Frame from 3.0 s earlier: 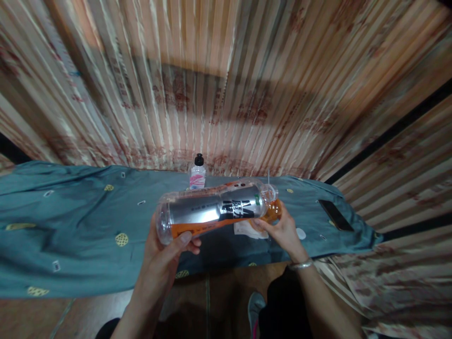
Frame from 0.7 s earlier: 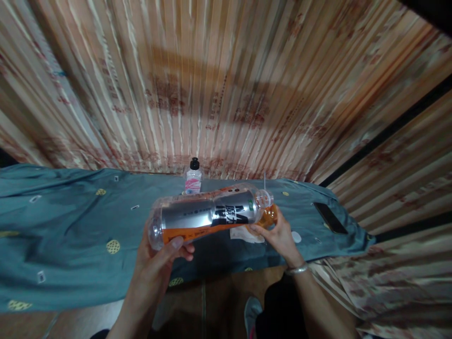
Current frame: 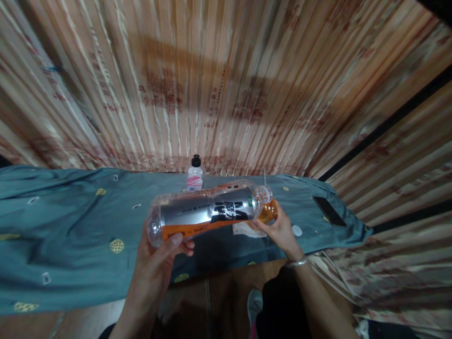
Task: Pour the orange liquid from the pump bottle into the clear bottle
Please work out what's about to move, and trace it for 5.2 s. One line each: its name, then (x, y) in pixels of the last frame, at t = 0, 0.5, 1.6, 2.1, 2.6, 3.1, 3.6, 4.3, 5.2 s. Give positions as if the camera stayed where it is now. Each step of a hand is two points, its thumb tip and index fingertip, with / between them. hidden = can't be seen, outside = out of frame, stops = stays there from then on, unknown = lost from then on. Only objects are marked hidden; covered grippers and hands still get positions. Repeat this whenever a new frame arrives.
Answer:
left hand: (183, 231)/(172, 209) (179, 229)/(169, 211) (180, 223)/(176, 218) (179, 224)/(176, 220) (179, 225)/(179, 223) (178, 225)/(171, 206) (176, 227)/(170, 207) (176, 228)/(173, 222) (173, 230)/(172, 224)

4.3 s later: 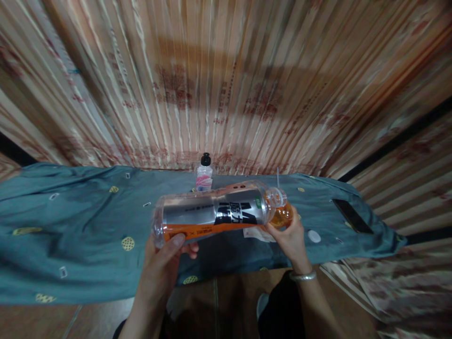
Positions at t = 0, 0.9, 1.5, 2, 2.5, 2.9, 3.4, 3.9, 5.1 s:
left hand: (186, 231)/(183, 223) (183, 233)/(181, 226) (182, 231)/(181, 224) (181, 231)/(180, 227) (180, 230)/(179, 225) (179, 231)/(178, 226) (178, 230)/(174, 219) (176, 229)/(175, 225) (177, 229)/(177, 218)

